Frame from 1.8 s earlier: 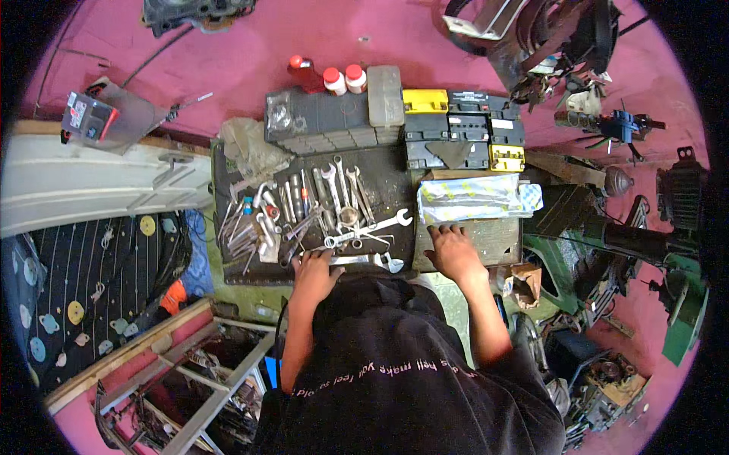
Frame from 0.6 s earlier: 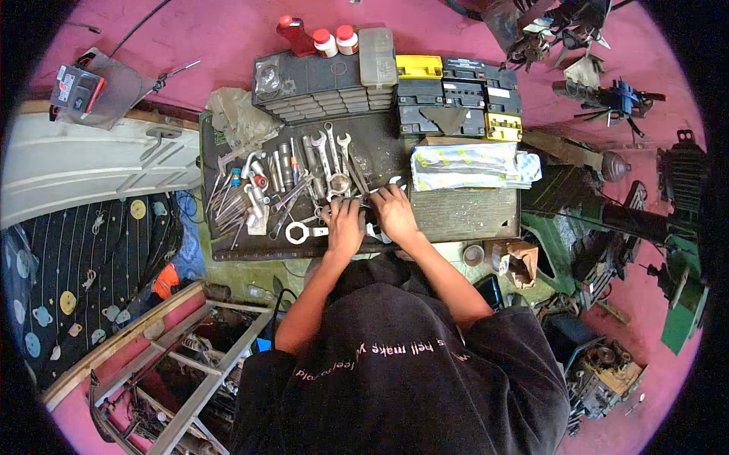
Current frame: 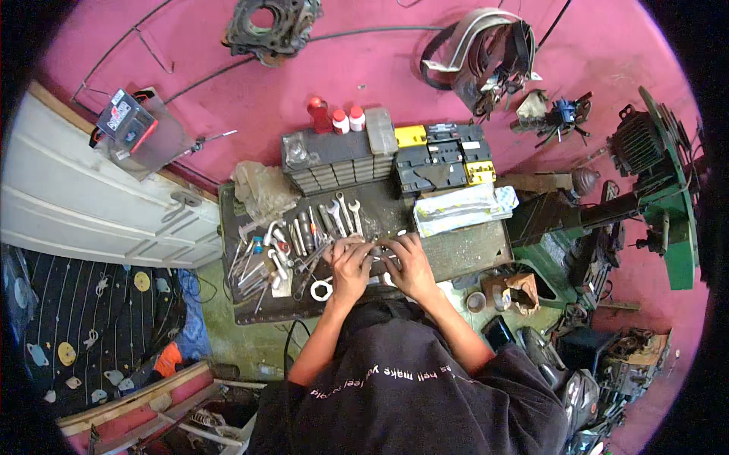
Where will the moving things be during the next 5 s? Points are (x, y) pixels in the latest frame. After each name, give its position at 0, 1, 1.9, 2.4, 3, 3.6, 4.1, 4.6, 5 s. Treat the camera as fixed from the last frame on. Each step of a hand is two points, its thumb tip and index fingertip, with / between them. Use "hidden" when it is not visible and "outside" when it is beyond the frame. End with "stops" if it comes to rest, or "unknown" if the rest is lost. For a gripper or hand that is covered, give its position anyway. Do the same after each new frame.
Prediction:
metal spring calipers: (374, 248) (369, 252) (355, 179) (310, 83) (292, 92) (279, 67) (279, 67) (279, 67) hidden
left hand: (369, 256)/(371, 246) (365, 252)/(361, 247) (348, 173)/(342, 174) (294, 41)/(284, 54) (275, 65)/(272, 70) (297, 217)/(295, 216) (342, 299)/(332, 293) (334, 311)/(320, 303) (335, 316)/(317, 304)
right hand: (385, 259)/(383, 245) (379, 244)/(382, 235) (365, 162)/(362, 148) (310, 36)/(309, 21) (293, 49)/(289, 38) (370, 194)/(363, 186) (402, 262)/(400, 253) (412, 278)/(408, 270) (391, 281)/(386, 276)

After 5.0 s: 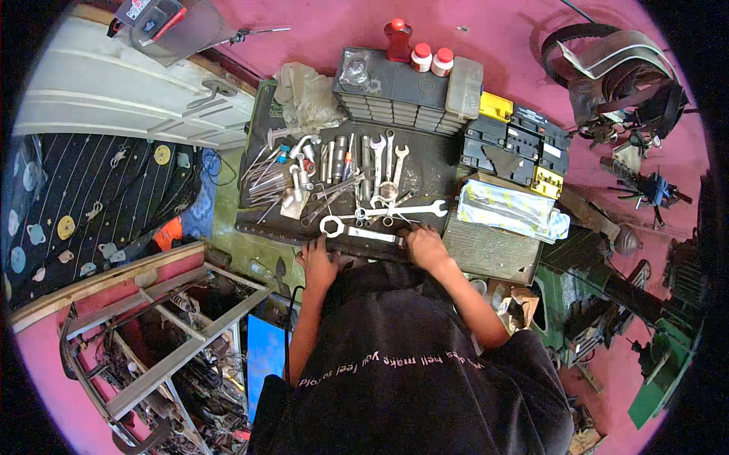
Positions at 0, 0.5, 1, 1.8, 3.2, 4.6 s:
large flat silver ring wrench: (364, 233) (360, 234) (346, 238) (363, 238) (403, 232) (403, 241)
dark piece of sandpaper: (502, 160) (502, 160) (502, 160) (502, 160) (498, 157) (383, 226)
left hand: (337, 254)/(324, 235) (330, 230)/(325, 223) (326, 230)/(322, 228) (338, 229)/(332, 225) (353, 225)/(351, 219) (366, 231)/(365, 217)
right hand: (407, 243)/(404, 235) (412, 240)/(413, 236) (408, 251)/(413, 247) (416, 244)/(422, 236) (490, 175)/(496, 155) (394, 240)/(386, 232)

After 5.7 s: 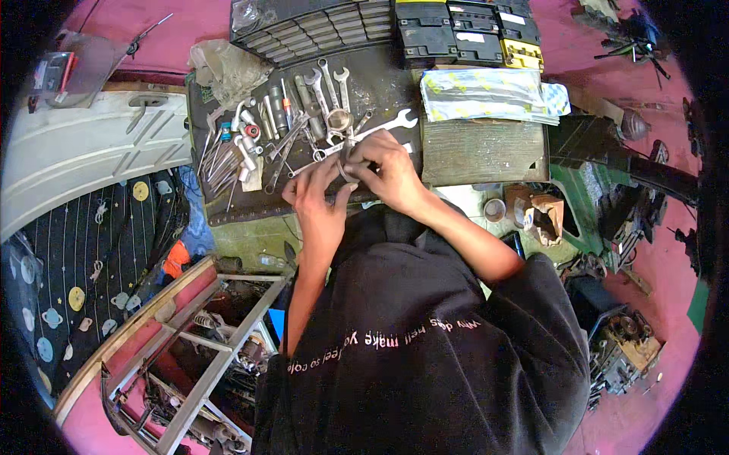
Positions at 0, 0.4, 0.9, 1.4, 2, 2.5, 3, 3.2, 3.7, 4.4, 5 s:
large flat silver ring wrench: (355, 167) (359, 165) (360, 163) (356, 161) (367, 154) (362, 154) (360, 155) (365, 156) (363, 157) (366, 162) (367, 156)
dark piece of sandpaper: (351, 159) (357, 161) (365, 155) (357, 151) (399, 146) (402, 140) (367, 144) (402, 144) (413, 137) (406, 143) (386, 148)
left hand: (350, 187)/(336, 158) (344, 186)/(330, 160) (347, 186)/(331, 161) (344, 183)/(333, 154) (340, 180)/(328, 152) (326, 181)/(318, 153) (329, 182)/(318, 154) (325, 184)/(318, 156) (327, 188)/(318, 157) (338, 175)/(331, 166) (329, 165)/(326, 169)
right hand: (351, 168)/(353, 160) (372, 181)/(366, 173) (375, 173)/(369, 163) (367, 165)/(365, 156) (404, 151)/(401, 142) (403, 154)/(399, 145) (379, 158)/(376, 151) (408, 152)/(403, 145) (418, 148)/(417, 142) (406, 149)/(407, 142) (389, 161)/(386, 152)

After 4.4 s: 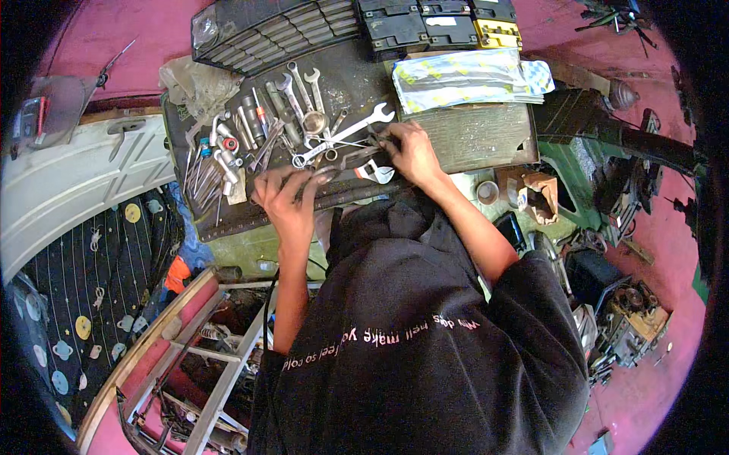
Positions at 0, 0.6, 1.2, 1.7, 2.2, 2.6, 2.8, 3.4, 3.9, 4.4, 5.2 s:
large flat silver ring wrench: (345, 163) (344, 157) (347, 155) (335, 168) (353, 154) (322, 167) (321, 162) (349, 150) (345, 147) (338, 134) (275, 105)
dark piece of sandpaper: (384, 138) (363, 146) (382, 142) (345, 159) (392, 139) (319, 146) (320, 151) (381, 134) (391, 145) hidden hidden
left hand: (317, 180)/(309, 172) (307, 171)/(305, 175) (306, 170)/(300, 175) (306, 170)/(300, 174) (308, 171)/(304, 174) (305, 154)/(304, 154) (305, 150)/(305, 146) (306, 147)/(306, 144) (295, 146)/(297, 147) (303, 143)/(309, 142) (274, 137)/(266, 134)
right hand: (386, 144)/(386, 137) (369, 158)/(365, 149) (392, 145)/(386, 137) (360, 167)/(354, 153) (397, 135)/(397, 132) (337, 163)/(333, 156) (330, 164)/(323, 153) (382, 146)/(377, 135) (399, 148)/(401, 132) (357, 153)/(352, 136) (259, 127)/(264, 109)

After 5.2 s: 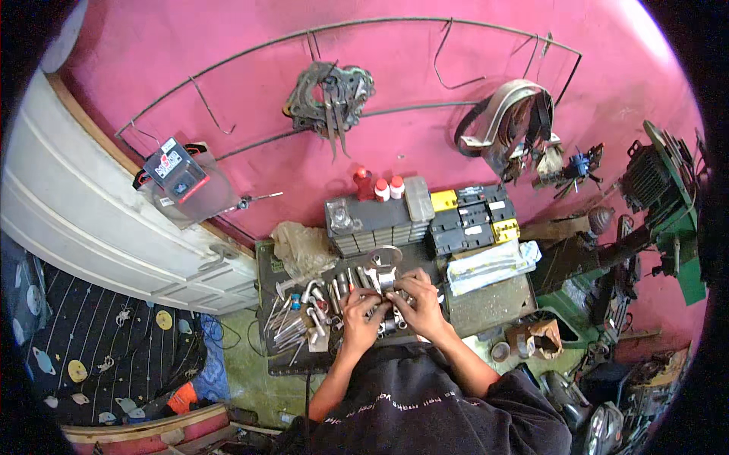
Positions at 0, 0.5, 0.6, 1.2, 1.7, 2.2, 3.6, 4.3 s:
large flat silver ring wrench: (386, 284) (385, 252) (383, 242) (362, 156) (348, 163) (335, 149) hidden hidden
left hand: (388, 304)/(381, 302) (388, 280)/(379, 280) (385, 268)/(377, 269) (376, 171)/(360, 186) (356, 175)/(347, 184) (336, 217)/(331, 209) (372, 354)/(371, 341) (375, 354)/(373, 341)
right hand: (390, 296)/(394, 286) (388, 265)/(389, 252) (387, 252)/(389, 238) (366, 144)/(365, 132) (353, 152)/(352, 142) (383, 212)/(383, 198) (438, 337)/(433, 330) (441, 330)/(441, 322)

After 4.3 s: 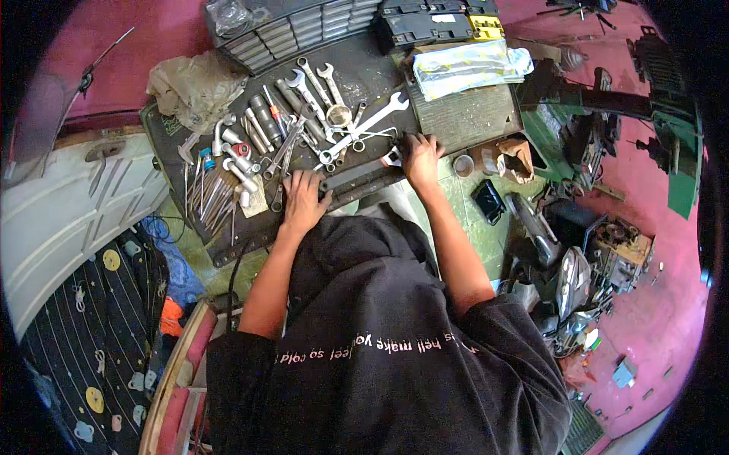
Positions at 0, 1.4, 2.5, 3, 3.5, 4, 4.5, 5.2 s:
dark piece of sandpaper: (402, 148) (358, 177) (362, 172) (362, 180) (371, 181) (344, 177) (370, 161) (376, 155)
right hand: (406, 147)/(404, 136) (359, 180)/(365, 172) (364, 178)/(369, 166) (362, 191)/(366, 182) (369, 186)/(374, 175) (345, 191)/(344, 180) (367, 163)/(375, 152) (371, 160)/(380, 149)

